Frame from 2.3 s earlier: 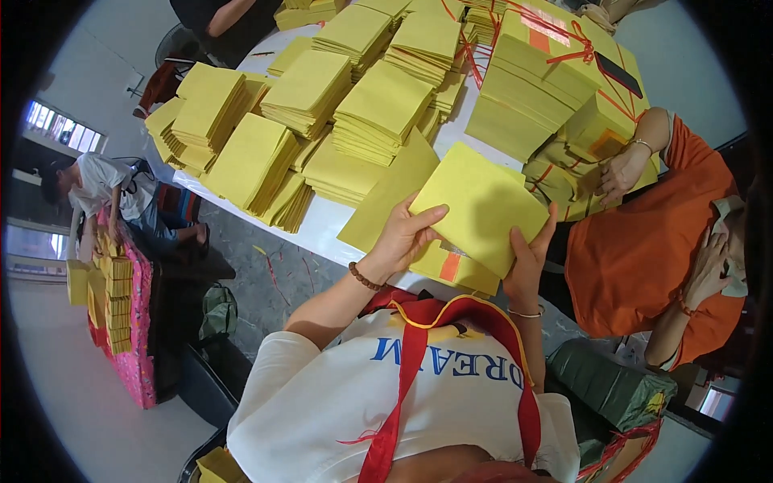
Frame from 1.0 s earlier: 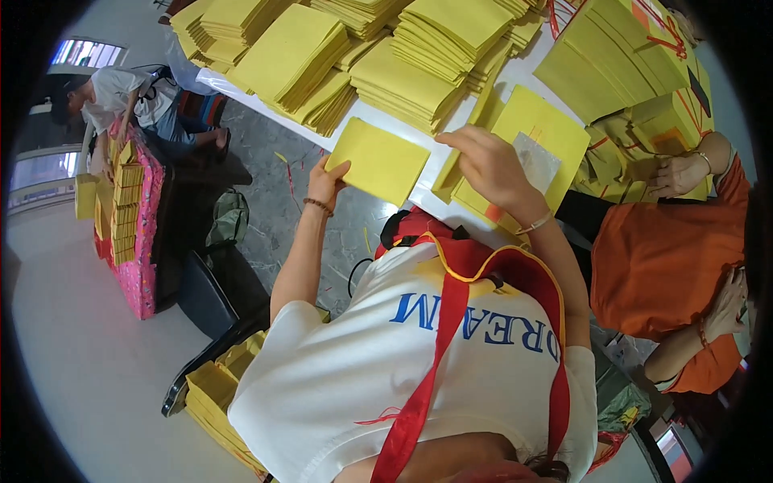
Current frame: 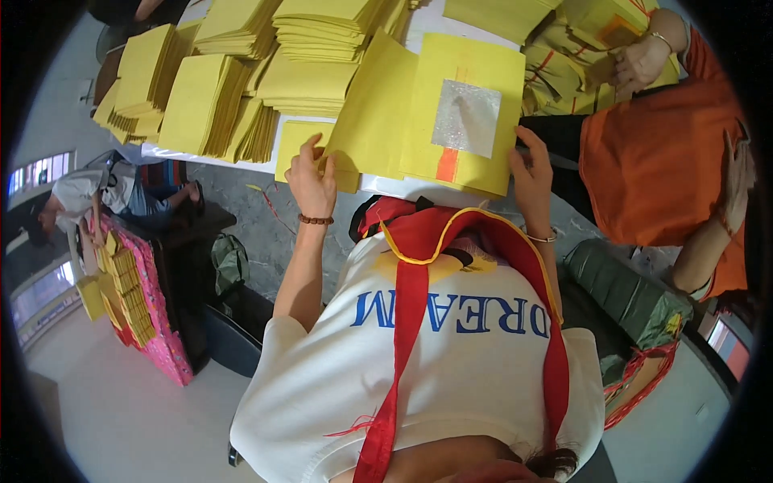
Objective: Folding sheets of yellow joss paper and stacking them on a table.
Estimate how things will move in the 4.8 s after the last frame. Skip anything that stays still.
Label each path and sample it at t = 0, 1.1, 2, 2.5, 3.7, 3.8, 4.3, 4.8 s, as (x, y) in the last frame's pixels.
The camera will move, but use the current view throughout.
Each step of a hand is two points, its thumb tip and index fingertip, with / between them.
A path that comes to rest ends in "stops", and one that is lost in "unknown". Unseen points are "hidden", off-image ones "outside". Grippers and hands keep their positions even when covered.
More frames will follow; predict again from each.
left hand: (332, 155)/(313, 136) (433, 183)/(439, 158) (431, 159)/(420, 153) (428, 164)/(422, 157) (422, 150)/(421, 148) (422, 149)/(421, 147) (420, 147)/(419, 145) (467, 157)/(468, 145)
right hand: (514, 152)/(518, 132) (508, 158)/(518, 135) (483, 190)/(484, 164) (486, 180)/(480, 168) (490, 162)/(490, 145) (491, 157)/(492, 143) (492, 157)/(495, 138) (505, 143)/(511, 121)

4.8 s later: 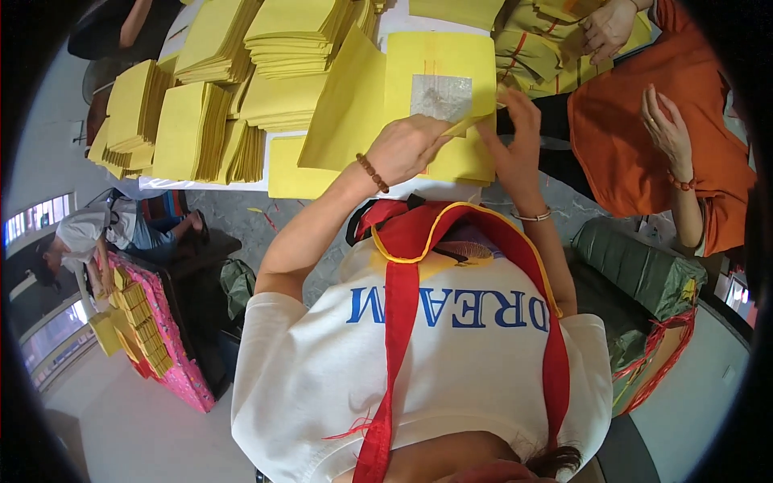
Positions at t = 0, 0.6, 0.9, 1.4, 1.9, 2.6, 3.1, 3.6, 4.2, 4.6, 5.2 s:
left hand: (450, 145)/(449, 134) (446, 85)/(451, 79) (454, 92)/(449, 79) (452, 96)/(450, 79) (447, 92)/(448, 97) (459, 94)/(450, 99) (461, 89)/(457, 89) (460, 95)/(458, 96) (451, 90)/(451, 88) (461, 94)/(461, 88) (457, 95)/(453, 94)
right hand: (485, 125)/(487, 103) (442, 126)/(460, 92) (434, 133)/(457, 92) (442, 131)/(459, 97) (450, 129)/(461, 98) (456, 127)/(465, 95) (460, 127)/(465, 96) (461, 128)/(466, 96) (463, 129)/(468, 99) (459, 130)/(465, 98) (454, 131)/(466, 97)

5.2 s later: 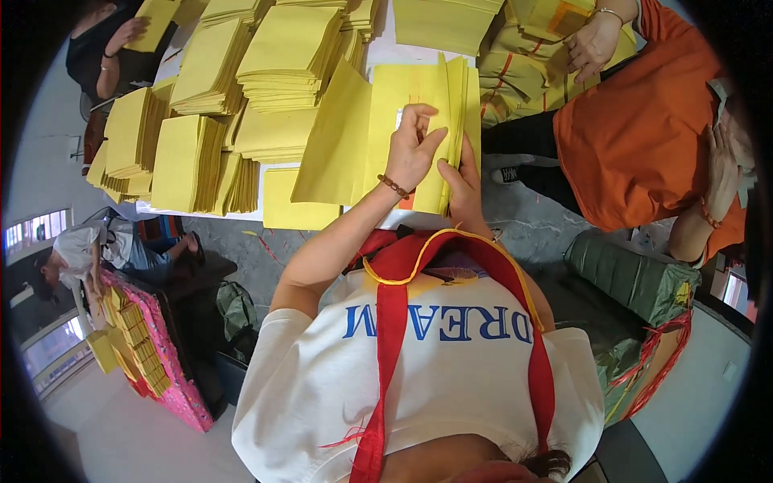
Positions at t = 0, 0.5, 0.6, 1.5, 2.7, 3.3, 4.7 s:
left hand: (442, 128)/(438, 126) (456, 139)/(447, 125) (456, 138)/(448, 125) (453, 140)/(448, 127) (445, 131)/(446, 128) (438, 134)/(445, 127) (452, 135)/(446, 124)

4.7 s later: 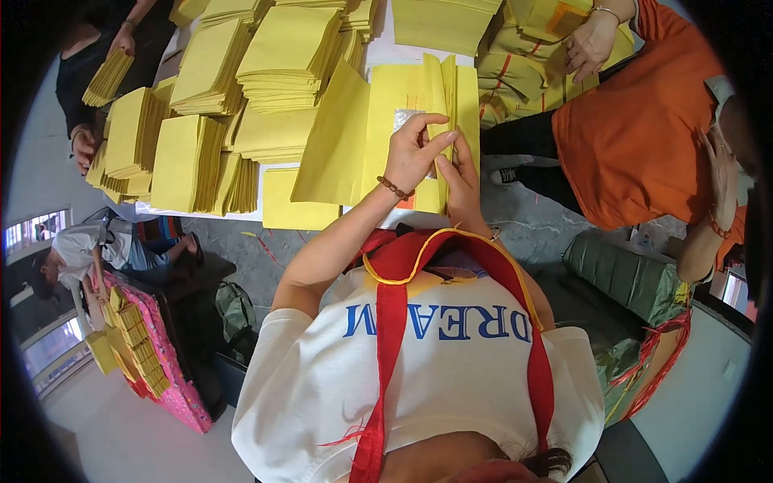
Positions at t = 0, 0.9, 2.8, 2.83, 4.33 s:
left hand: (451, 135)/(445, 124) (436, 131)/(434, 132) (431, 127)/(430, 129) stops
right hand: (440, 159)/(447, 129) (445, 158)/(451, 129) (459, 152)/(454, 127) (459, 152)/(455, 127) (460, 145)/(448, 130)

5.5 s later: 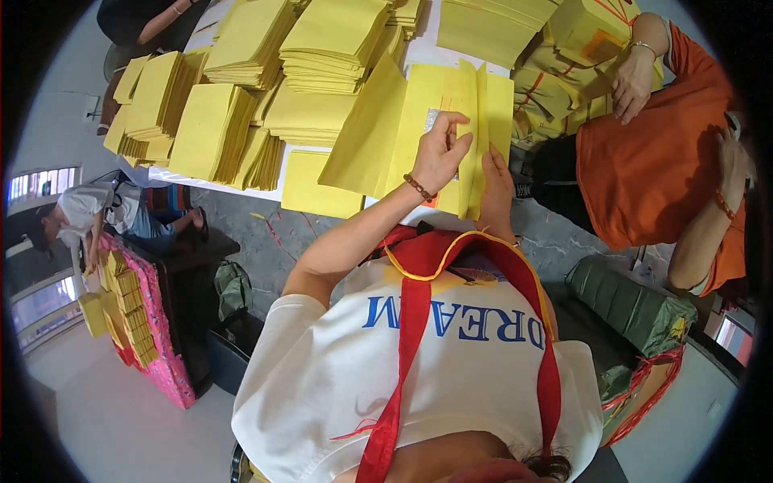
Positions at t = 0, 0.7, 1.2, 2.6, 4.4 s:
loose plain yellow sheet: (366, 130) (372, 128) (375, 130) (373, 111) hidden
sheaf of yellow joss paper with silver foil: (453, 136) (447, 143) (447, 144) (446, 146) (447, 114)
left hand: (468, 136)/(466, 132) (350, 154)/(339, 115) (351, 159)/(349, 122) (352, 134)/(349, 130) (460, 160)/(458, 125)
right hand: (490, 153)/(479, 139) (482, 153)/(477, 134) (482, 153)/(478, 134) (479, 153)/(473, 135) (467, 145)/(464, 154)

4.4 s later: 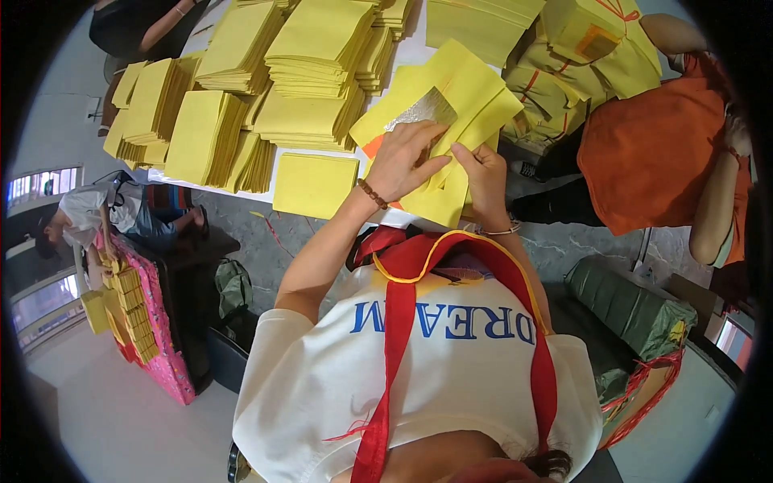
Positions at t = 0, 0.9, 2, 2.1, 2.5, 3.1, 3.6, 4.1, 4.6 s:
loose plain yellow sheet: hidden (377, 61) (365, 74) stops
sheaf of yellow joss paper with silver foil: (432, 115) (435, 130) (439, 125) (443, 122) (452, 125) (468, 117) (493, 156) (460, 148) (462, 155)
left hand: (445, 162)/(442, 126) (354, 72)/(375, 45) (456, 176)/(465, 152) (461, 182)/(474, 153) (441, 221)/(447, 184) (387, 163)/(400, 120) (361, 124)/(367, 88) (429, 194)/(454, 164) (442, 201)/(458, 173)
right hand: (453, 146)/(451, 155) (466, 141)/(458, 135) (470, 134)/(466, 127) (479, 132)/(475, 124) (492, 133)/(480, 118) (511, 125)/(498, 110) (518, 151)/(510, 139) (516, 135)/(499, 123) (501, 143)/(496, 131)

